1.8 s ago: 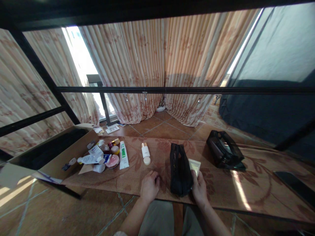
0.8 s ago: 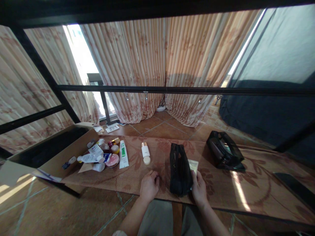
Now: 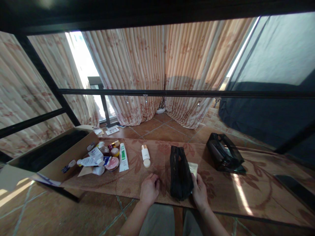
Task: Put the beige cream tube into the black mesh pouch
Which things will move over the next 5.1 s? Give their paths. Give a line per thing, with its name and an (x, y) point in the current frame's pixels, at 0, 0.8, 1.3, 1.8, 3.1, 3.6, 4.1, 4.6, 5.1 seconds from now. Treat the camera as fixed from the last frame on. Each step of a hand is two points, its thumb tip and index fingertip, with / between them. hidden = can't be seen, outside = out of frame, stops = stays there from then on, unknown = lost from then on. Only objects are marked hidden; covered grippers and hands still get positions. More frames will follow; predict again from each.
beige cream tube: (193, 172) (192, 172) (193, 172) (193, 172) (193, 173) (194, 174) (193, 174) (193, 179) (193, 181)
right hand: (192, 175)/(189, 177) (192, 175)/(189, 176) (192, 175)/(189, 177) (192, 176)/(189, 177) (192, 176)/(189, 177) (192, 177)/(189, 177) (191, 177)/(188, 176) (193, 179)/(189, 179) (192, 182)/(189, 181)

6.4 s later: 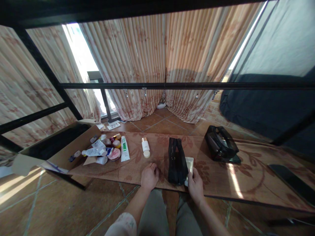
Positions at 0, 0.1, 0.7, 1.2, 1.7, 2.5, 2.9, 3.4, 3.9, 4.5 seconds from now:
beige cream tube: (190, 169) (189, 169) (190, 169) (189, 169) (189, 169) (190, 166) (187, 160) (190, 161) stops
right hand: (188, 169)/(186, 169) (188, 169)/(185, 169) (188, 170)/(186, 169) (188, 170)/(186, 170) (188, 170)/(185, 170) (189, 165)/(187, 165) (186, 158)/(187, 158) (190, 158)/(188, 159) (191, 159)/(188, 161) (191, 162)/(188, 161)

